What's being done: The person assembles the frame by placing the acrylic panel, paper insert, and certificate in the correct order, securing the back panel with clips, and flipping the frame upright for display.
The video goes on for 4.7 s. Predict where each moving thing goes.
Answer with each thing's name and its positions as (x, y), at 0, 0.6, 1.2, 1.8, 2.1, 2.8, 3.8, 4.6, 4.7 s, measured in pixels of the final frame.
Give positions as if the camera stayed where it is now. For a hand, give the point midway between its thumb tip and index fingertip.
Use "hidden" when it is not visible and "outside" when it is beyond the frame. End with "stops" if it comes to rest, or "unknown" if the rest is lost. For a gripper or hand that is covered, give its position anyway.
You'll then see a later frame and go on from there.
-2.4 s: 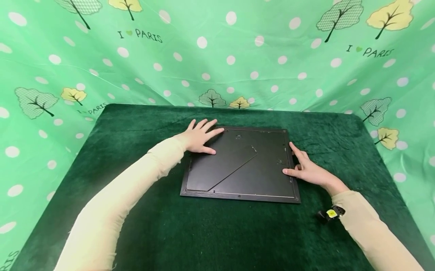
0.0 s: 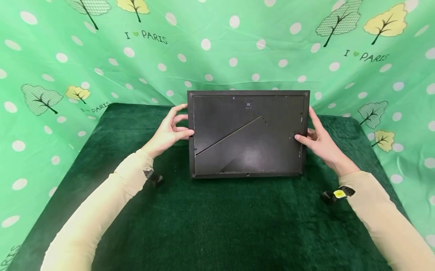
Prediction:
black picture frame with certificate: (248, 135) (251, 130) (255, 136) (255, 136) (252, 138) (245, 137) (206, 131) (186, 131) (184, 130)
left hand: (187, 117) (183, 105) (182, 105) (202, 146) (217, 158) (233, 168) (213, 171) (185, 164) (184, 164)
right hand: (303, 120) (318, 107) (330, 99) (318, 85) (302, 80) (272, 69) (205, 67) (192, 66) (194, 69)

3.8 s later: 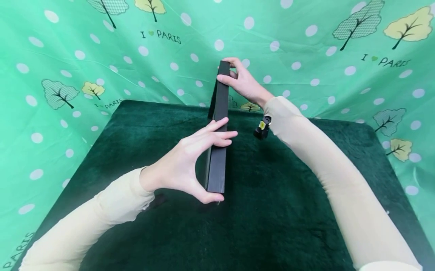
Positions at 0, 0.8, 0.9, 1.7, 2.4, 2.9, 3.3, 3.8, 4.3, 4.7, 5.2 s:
black picture frame with certificate: (217, 132) (198, 131) (198, 131) (191, 130) (191, 130) (190, 131) (191, 131) (192, 132) (197, 132) (211, 131) (230, 133)
left hand: (225, 172) (197, 164) (196, 164) (187, 158) (186, 156) (184, 158) (185, 154) (182, 161) (192, 170) (218, 159) (258, 146)
right hand: (218, 67) (205, 66) (207, 70) (211, 154) (203, 173) (206, 175) (226, 170) (245, 162) (260, 152) (270, 133) (274, 131)

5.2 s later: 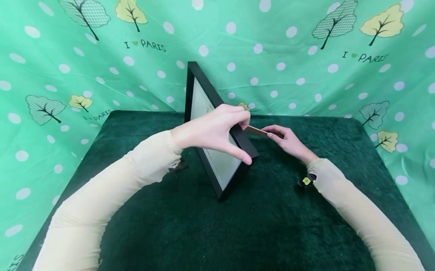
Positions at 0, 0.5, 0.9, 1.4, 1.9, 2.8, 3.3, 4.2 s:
black picture frame with certificate: (217, 135) (223, 134) (224, 134) (224, 134) (225, 134) (246, 146) (250, 150) (251, 152)
left hand: (244, 147) (258, 141) (221, 83) (191, 65) (196, 62) (178, 92) (180, 108) (178, 117)
right hand: (263, 131) (268, 133) (273, 131) (270, 140) (262, 144) (322, 131) (333, 124) (333, 121)

